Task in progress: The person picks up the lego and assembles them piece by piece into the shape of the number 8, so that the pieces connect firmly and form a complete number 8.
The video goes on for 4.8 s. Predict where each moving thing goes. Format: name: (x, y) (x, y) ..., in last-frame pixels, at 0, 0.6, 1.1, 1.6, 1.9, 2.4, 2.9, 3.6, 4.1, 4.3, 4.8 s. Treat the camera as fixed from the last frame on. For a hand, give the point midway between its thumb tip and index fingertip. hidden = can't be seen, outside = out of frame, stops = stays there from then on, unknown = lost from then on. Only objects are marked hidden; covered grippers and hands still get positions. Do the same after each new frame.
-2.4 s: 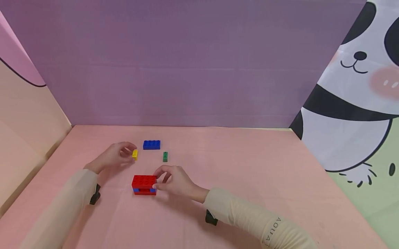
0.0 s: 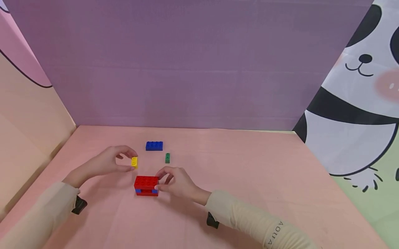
small yellow lego brick: (134, 162) (136, 174) (135, 177) stops
left hand: (146, 162) (147, 173) stops

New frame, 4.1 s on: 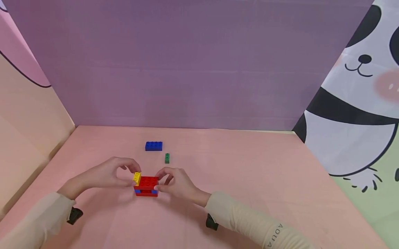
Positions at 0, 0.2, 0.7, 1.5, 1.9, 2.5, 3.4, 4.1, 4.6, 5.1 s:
right hand: (165, 181) (165, 180) (165, 181) (166, 179) (170, 169) (176, 158) stops

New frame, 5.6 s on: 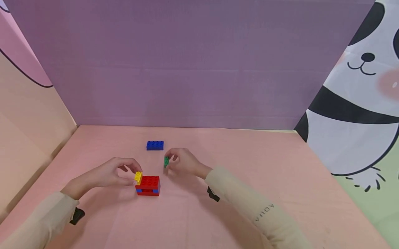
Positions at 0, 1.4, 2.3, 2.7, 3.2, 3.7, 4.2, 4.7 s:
small green lego brick: (166, 162) (155, 177) stops
right hand: (175, 160) (164, 177) stops

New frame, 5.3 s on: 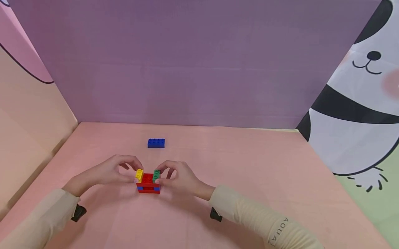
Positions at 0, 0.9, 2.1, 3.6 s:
left hand: (150, 173) (150, 173) (150, 172) (157, 142)

